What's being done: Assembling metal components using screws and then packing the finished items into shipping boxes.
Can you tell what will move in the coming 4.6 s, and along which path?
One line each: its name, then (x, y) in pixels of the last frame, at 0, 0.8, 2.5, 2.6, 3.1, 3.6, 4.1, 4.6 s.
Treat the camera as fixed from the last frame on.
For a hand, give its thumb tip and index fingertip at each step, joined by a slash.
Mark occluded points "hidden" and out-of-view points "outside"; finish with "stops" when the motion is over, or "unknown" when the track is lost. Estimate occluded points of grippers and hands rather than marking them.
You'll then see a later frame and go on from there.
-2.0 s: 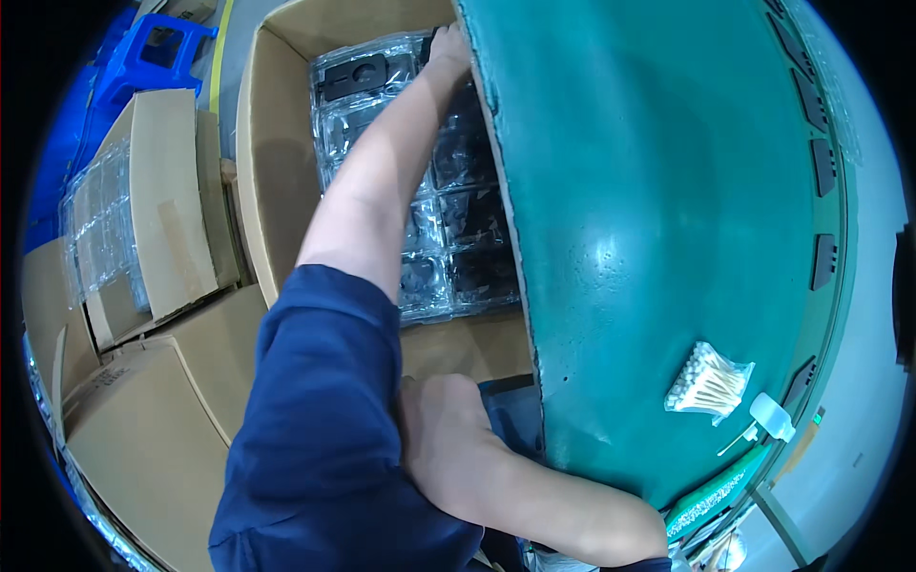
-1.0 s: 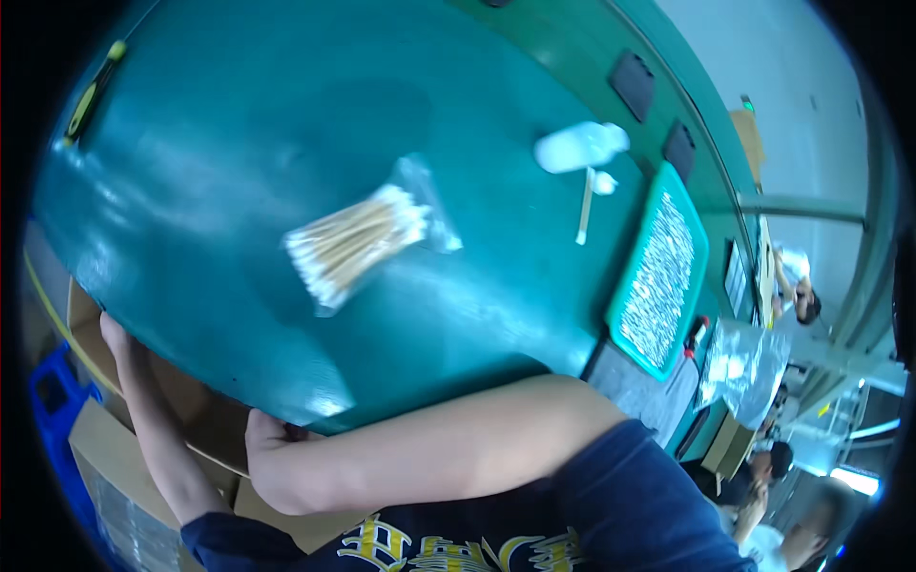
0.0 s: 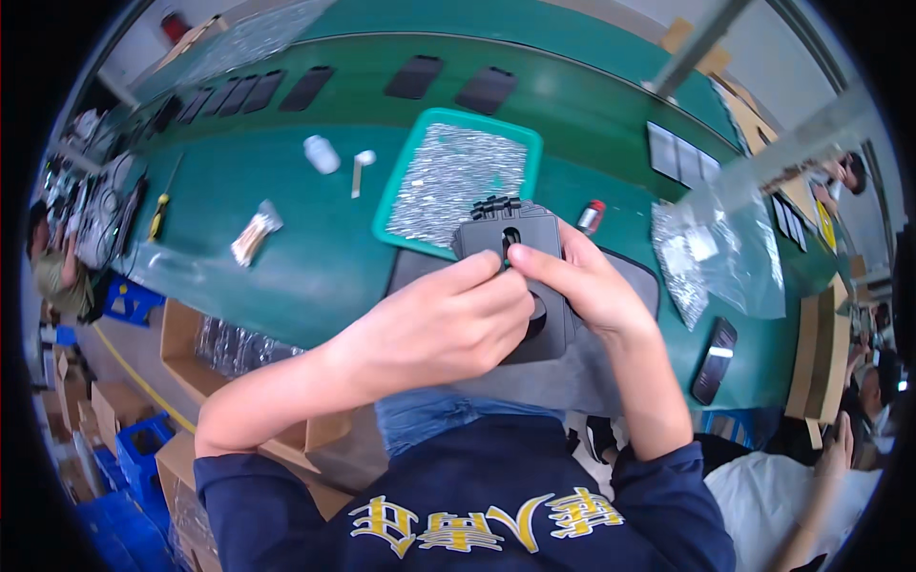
stack of black metal plates: (515, 275) (558, 233) (558, 222) (555, 222) (571, 220) (420, 348) (470, 343) (470, 324)
single cotton swab: (356, 176) (356, 176) (356, 176) (356, 176) (356, 176) (356, 176) (342, 146) (327, 114)
left hand: (484, 306)/(509, 297) (535, 203)/(571, 213) (527, 186)/(549, 201) (531, 191)/(549, 197) (552, 250)/(564, 221) (433, 356)/(421, 309) (455, 353)/(452, 302) (458, 353)/(457, 287)
right hand: (529, 221)/(486, 217) (580, 201)/(580, 177) (608, 220)/(588, 218) (596, 218)/(577, 218) (598, 229)/(584, 209) (445, 357)/(427, 292) (377, 177)/(360, 184) (340, 109)/(334, 107)

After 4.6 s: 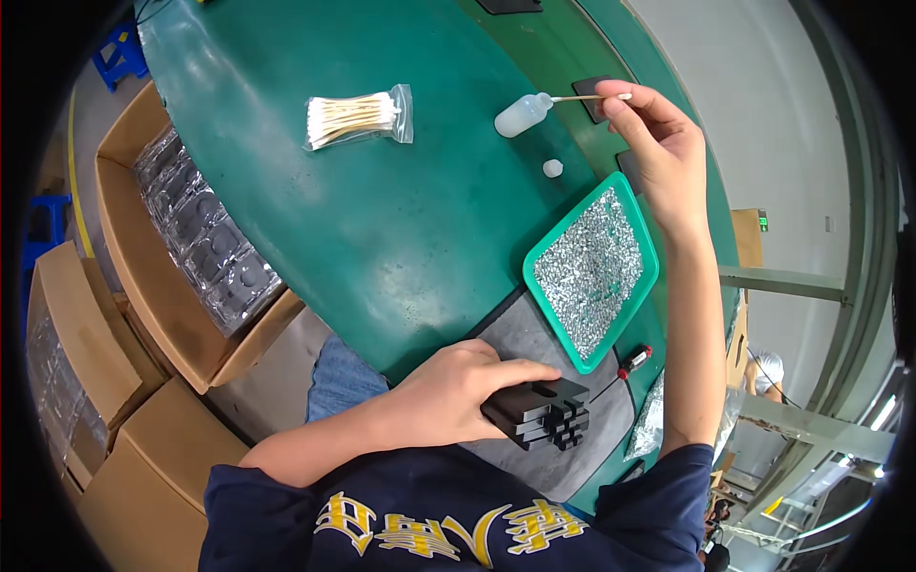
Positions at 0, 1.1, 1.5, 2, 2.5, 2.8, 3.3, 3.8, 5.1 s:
stack of black metal plates: (537, 410) (484, 397) (471, 391) (511, 409) (511, 413) (508, 405) (528, 408) (517, 399) (528, 408)
single cotton swab: (587, 97) hidden hidden (571, 92) (666, 323) (621, 418) (641, 389) (592, 408) (589, 424)
left hand: (499, 421)/(548, 373) (465, 413)/(517, 362) (469, 419)/(494, 342) (478, 424)/(537, 367) (480, 421)/(538, 366) (484, 423)/(538, 360) (513, 437)/(555, 383) (502, 417)/(532, 366) (528, 432)/(534, 388)
right hand: (603, 110)/(593, 96) (530, 80)/(526, 75) (524, 89)/(517, 84) (576, 86)/(571, 82) (681, 302)/(668, 285) (639, 414)/(627, 404) (661, 395)/(654, 384) (621, 408)/(612, 400) (590, 418)/(599, 414)

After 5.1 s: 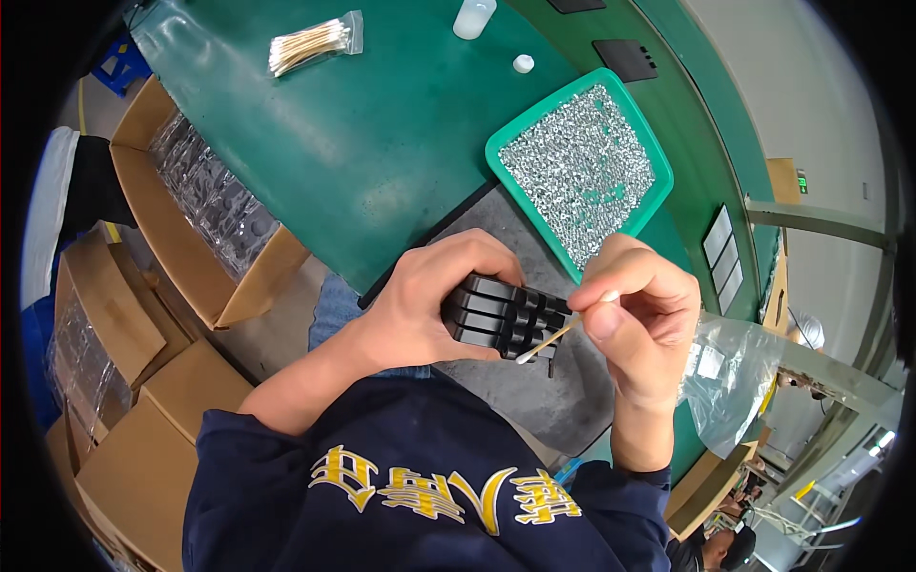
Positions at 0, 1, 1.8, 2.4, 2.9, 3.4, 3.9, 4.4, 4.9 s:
stack of black metal plates: (504, 317) (496, 317) (518, 323) (480, 289) (566, 235) (697, 99) (656, 102) (673, 105) (673, 105)
single cotton swab: (567, 327) (608, 201) (526, 29) (516, 53) stops
clear plastic packing tray: (212, 193) (212, 193) (212, 193) (212, 193) (212, 193) (212, 193) (212, 193) (248, 158) (200, 168)
left hand: (508, 351)/(508, 289) (501, 358)/(507, 288) (502, 347)/(513, 291) (506, 332)/(505, 267) (630, 284)/(622, 235) (531, 166)/(519, 86) (196, 219)/(197, 209) (247, 226)/(244, 230) (175, 185)/(174, 188)
right hand: (565, 316)/(568, 302) (621, 195)/(625, 177) (530, 10)/(532, 12) (504, 355)/(512, 261) (578, 325)/(608, 251) (701, 114)/(708, 112) (641, 56)/(651, 54) (650, 53)/(651, 39) (290, 342)/(275, 326)

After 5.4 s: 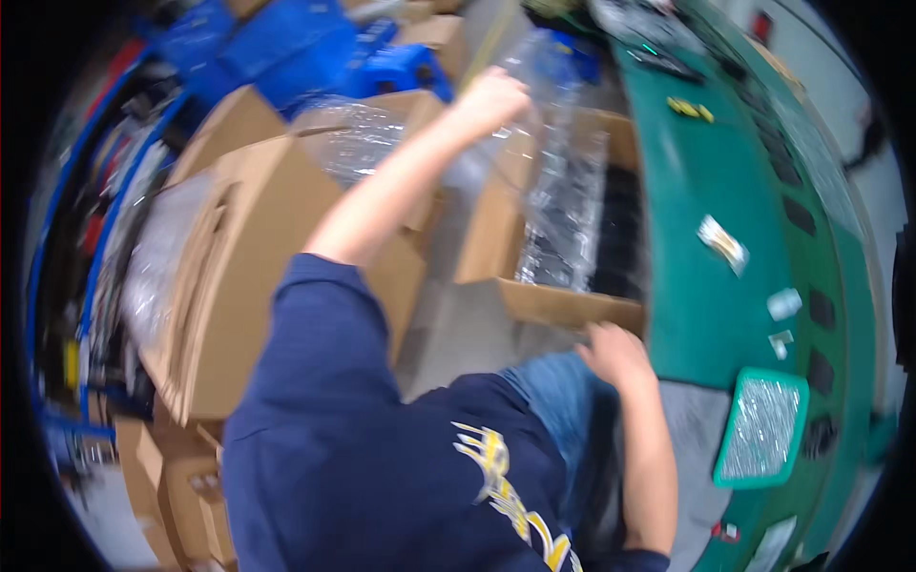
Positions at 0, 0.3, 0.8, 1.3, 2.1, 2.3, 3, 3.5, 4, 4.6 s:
clear plastic packing tray: (551, 136) (445, 80) (166, 161) (167, 240) (166, 239) (166, 244) (163, 256) (163, 256) hidden hidden
left hand: (514, 113)/(509, 112) (396, 74)/(394, 74) (137, 220)/(137, 221) (145, 295)/(142, 297) (176, 254)/(176, 247) (175, 267)/(175, 260) (194, 157)/(191, 156) (563, 302)/(560, 284) (553, 304)/(549, 294) (558, 268)/(558, 260)
right hand: (585, 349)/(595, 341) (593, 351)/(603, 338) (592, 347)/(602, 336) (592, 348)/(603, 336) (590, 351)/(601, 338) (590, 350)/(599, 336) (581, 352)/(596, 344) (575, 369)/(587, 357) (554, 363)/(559, 369) (620, 326)/(622, 328)

